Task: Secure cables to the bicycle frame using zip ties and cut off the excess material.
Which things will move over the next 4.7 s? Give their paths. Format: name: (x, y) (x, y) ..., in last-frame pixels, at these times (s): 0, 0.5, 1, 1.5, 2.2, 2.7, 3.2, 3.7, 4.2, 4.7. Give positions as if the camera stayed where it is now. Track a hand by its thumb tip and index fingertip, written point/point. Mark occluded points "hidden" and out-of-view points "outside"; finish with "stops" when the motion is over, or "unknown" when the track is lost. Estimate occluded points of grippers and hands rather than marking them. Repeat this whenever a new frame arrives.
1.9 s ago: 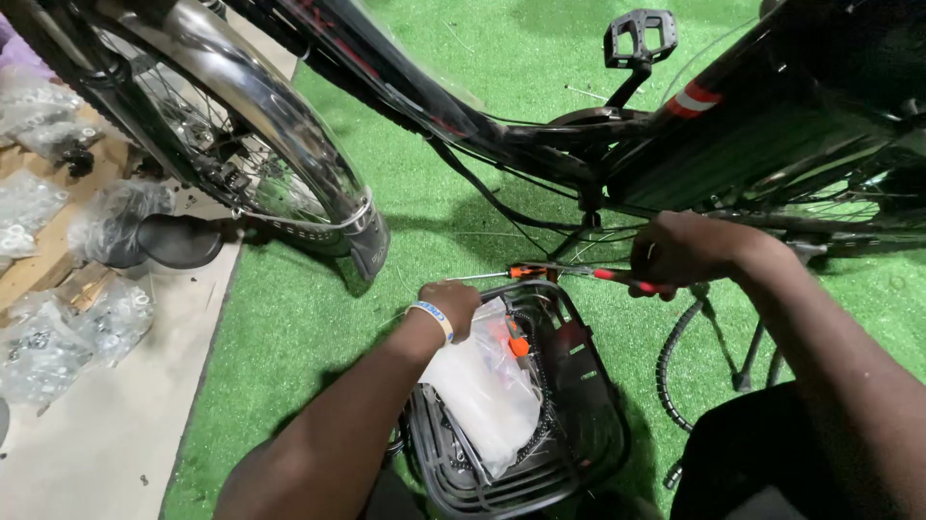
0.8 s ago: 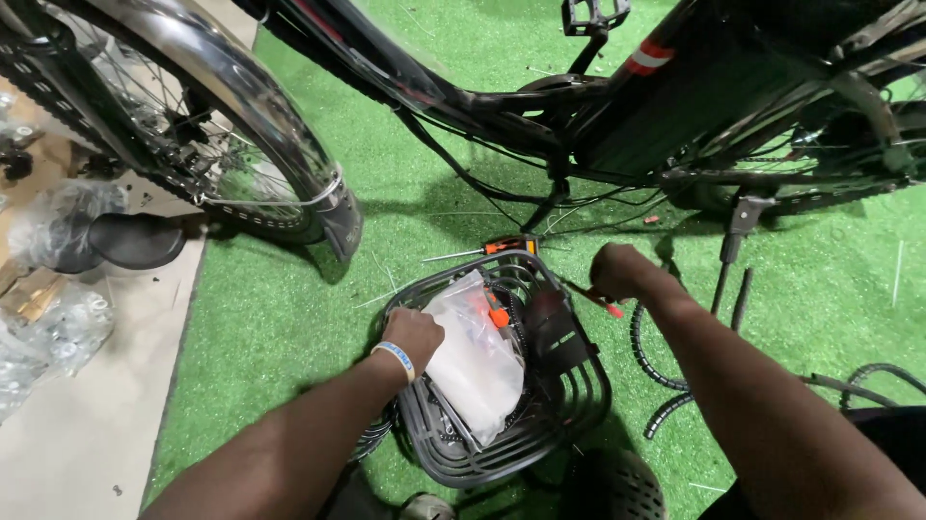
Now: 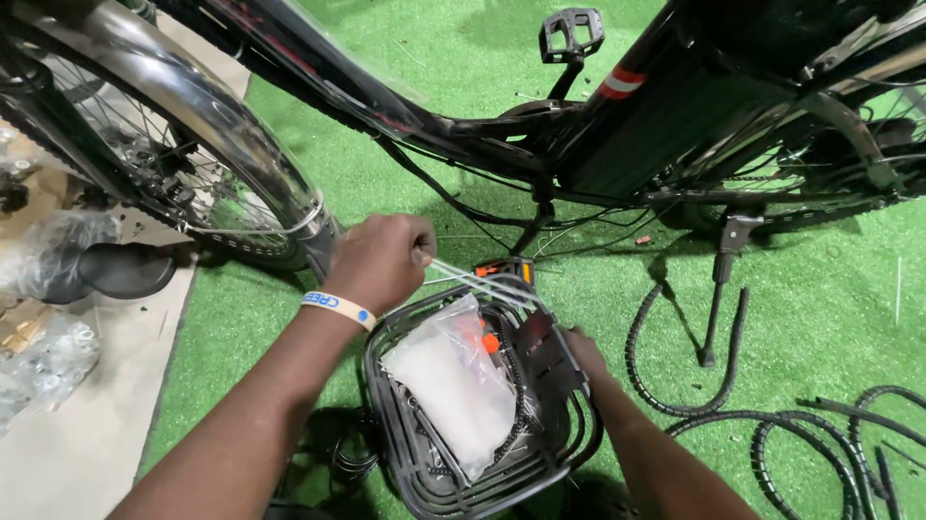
red and grey scissors: (583, 304) (585, 298) (511, 404) (511, 404) (511, 404) (511, 404) (511, 404) (511, 404) hidden hidden
bunch of white zip ties: (477, 282) (500, 258) (469, 288) (468, 302) (473, 298) (481, 289) (501, 328) stops
single white zip tie: hidden hidden hidden hidden hidden hidden (505, 242) (457, 193) (463, 131) (543, 93)
left hand: (419, 253)/(423, 263) (454, 232)/(462, 239) (425, 259)/(430, 269) (443, 305)/(446, 304) (446, 279)/(448, 283) (451, 288)/(451, 293) (450, 284)/(455, 283) (441, 182)/(445, 175) (409, 153)/(398, 149) (428, 155)/(419, 170)
right hand: (559, 358)/(562, 342) (591, 312)/(598, 313) (494, 294)/(499, 287) (490, 312)/(485, 317) (505, 320)/(495, 318) (508, 308)/(512, 308) (511, 266)/(513, 264) (465, 198)/(469, 181) (483, 146)/(477, 140) (522, 120)/(536, 127)

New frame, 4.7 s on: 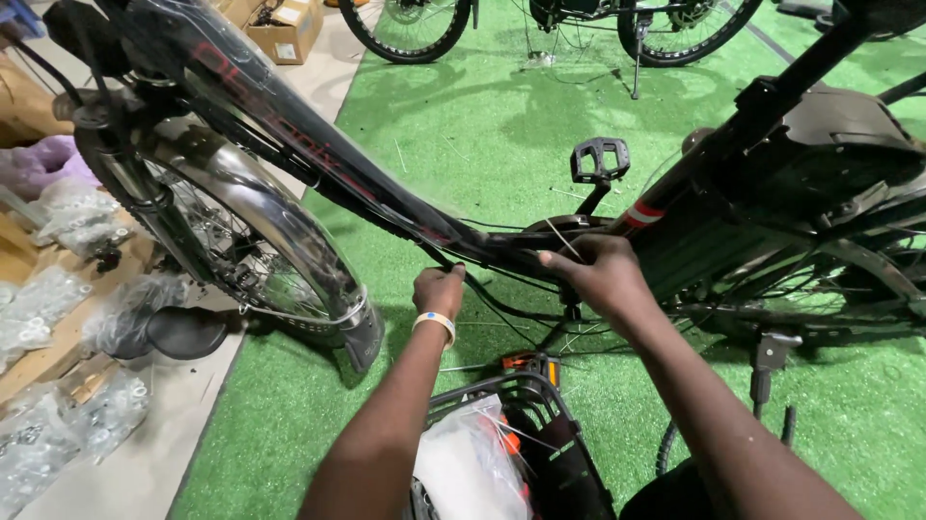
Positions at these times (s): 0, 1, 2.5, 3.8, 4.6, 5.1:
single white zip tie: (563, 240) (479, 285) (556, 219) (634, 213) (586, 254) (576, 267)
left hand: (463, 269)/(455, 279) (453, 290)/(459, 294) (479, 269)/(477, 269) (452, 314)/(459, 311) (474, 307)/(471, 300) (493, 286)/(497, 283)
right hand: (543, 263)/(557, 266) (479, 312)/(482, 310) (536, 225)/(536, 224) (599, 225)/(609, 220) (597, 285)/(596, 283) (576, 299)/(574, 294)

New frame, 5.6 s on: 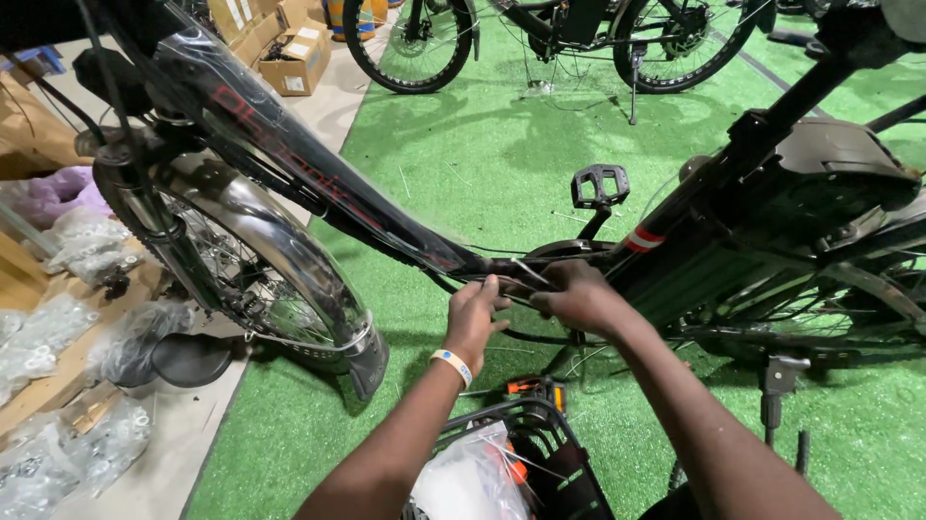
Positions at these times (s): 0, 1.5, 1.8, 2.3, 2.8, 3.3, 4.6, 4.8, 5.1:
single white zip tie: (531, 273) (578, 154) (530, 228) (505, 250) (552, 221) (515, 230) (504, 245) (513, 239) (535, 227)
long thin black cable: (499, 251) (440, 175) (424, 217) (399, 196) (427, 165) (409, 187) (392, 184) (390, 186) (376, 159)
left hand: (490, 281)/(501, 285) (505, 284)/(501, 290) (512, 270)/(513, 281) (510, 275)/(510, 284) (509, 288)/(510, 293) (514, 297)/(512, 300) (495, 272)/(483, 270) (487, 269)/(483, 252) (475, 271)/(498, 252)
right hand: (531, 307)/(535, 297) (583, 163)/(593, 194) (533, 238)/(552, 258) (515, 274)/(512, 278) (552, 257)/(555, 253) (534, 262)/(531, 257) (529, 270)/(526, 268) (532, 270)/(527, 265) (545, 260)/(546, 262)

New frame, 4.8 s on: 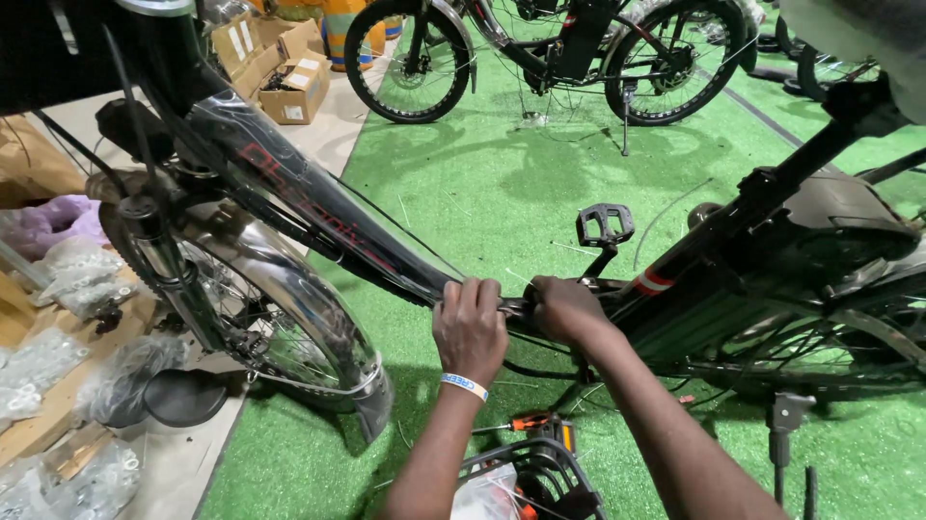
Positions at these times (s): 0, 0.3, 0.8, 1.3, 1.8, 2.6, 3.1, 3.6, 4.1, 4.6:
single white zip tie: (519, 277) (541, 266) (549, 310) (566, 318) (519, 318) (517, 309) (539, 297) (566, 297) (529, 316) (562, 292)
long thin black cable: (398, 227) (384, 200) (382, 203) (385, 203) (387, 204) (384, 208) (384, 207) (393, 213) (391, 230) (393, 233)
left hand: (495, 310)/(493, 294) (484, 312)/(506, 292) (498, 316)/(503, 298) (497, 317)/(503, 300) (493, 316)/(499, 299) (493, 321)/(504, 298) (501, 326)/(503, 299) (500, 320)/(505, 299) (502, 315)/(498, 279) (514, 286)/(510, 270)
right hand: (540, 310)/(533, 303) (552, 299)/(552, 300) (553, 316)/(534, 347) (597, 322)/(592, 319) (549, 361)/(538, 338) (523, 337)/(514, 348) (536, 301)/(533, 306) (556, 312)/(558, 318) (538, 288)/(540, 295) (558, 300)/(556, 306)

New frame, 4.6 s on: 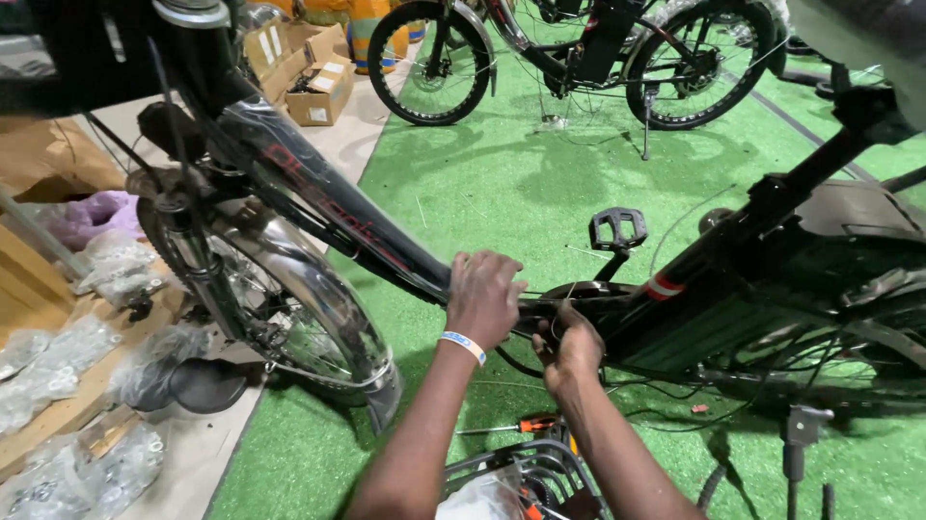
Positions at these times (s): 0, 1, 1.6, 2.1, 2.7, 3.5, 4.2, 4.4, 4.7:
single white zip tie: (570, 293) (608, 291) (628, 298) (582, 308) (537, 330) hidden hidden hidden hidden
left hand: (521, 285)/(518, 270) (527, 322)/(536, 290) (528, 319)/(537, 292) (525, 314)/(534, 292) (523, 317)/(527, 296) (524, 320)/(533, 304) (533, 294)/(538, 291) (530, 291)/(535, 290) (530, 292)/(526, 287)
right hand: (566, 301)/(563, 307) (605, 305)/(602, 312) (632, 307)/(621, 314) (557, 333)/(557, 345) (537, 351)/(535, 355) (545, 327)/(544, 324) (541, 335)/(548, 330) stops

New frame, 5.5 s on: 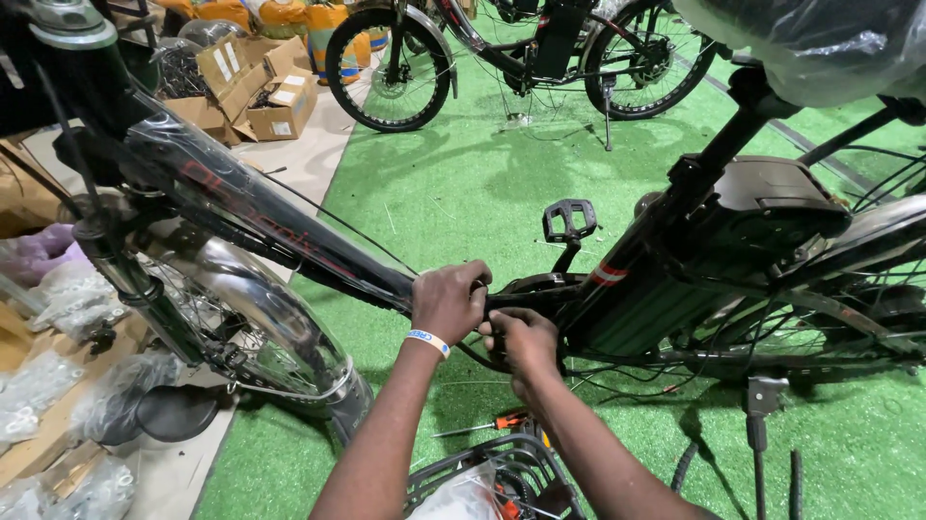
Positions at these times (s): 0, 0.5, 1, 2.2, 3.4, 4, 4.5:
single white zip tie: hidden (494, 291) (507, 299) (481, 265) (496, 290) (495, 293) (489, 292)
right hand: (492, 315)/(497, 313) (496, 300)/(499, 293) (511, 313)/(513, 305) (503, 348)/(490, 347) (501, 297)/(504, 290) (497, 297)/(501, 292) (487, 298)/(495, 296)

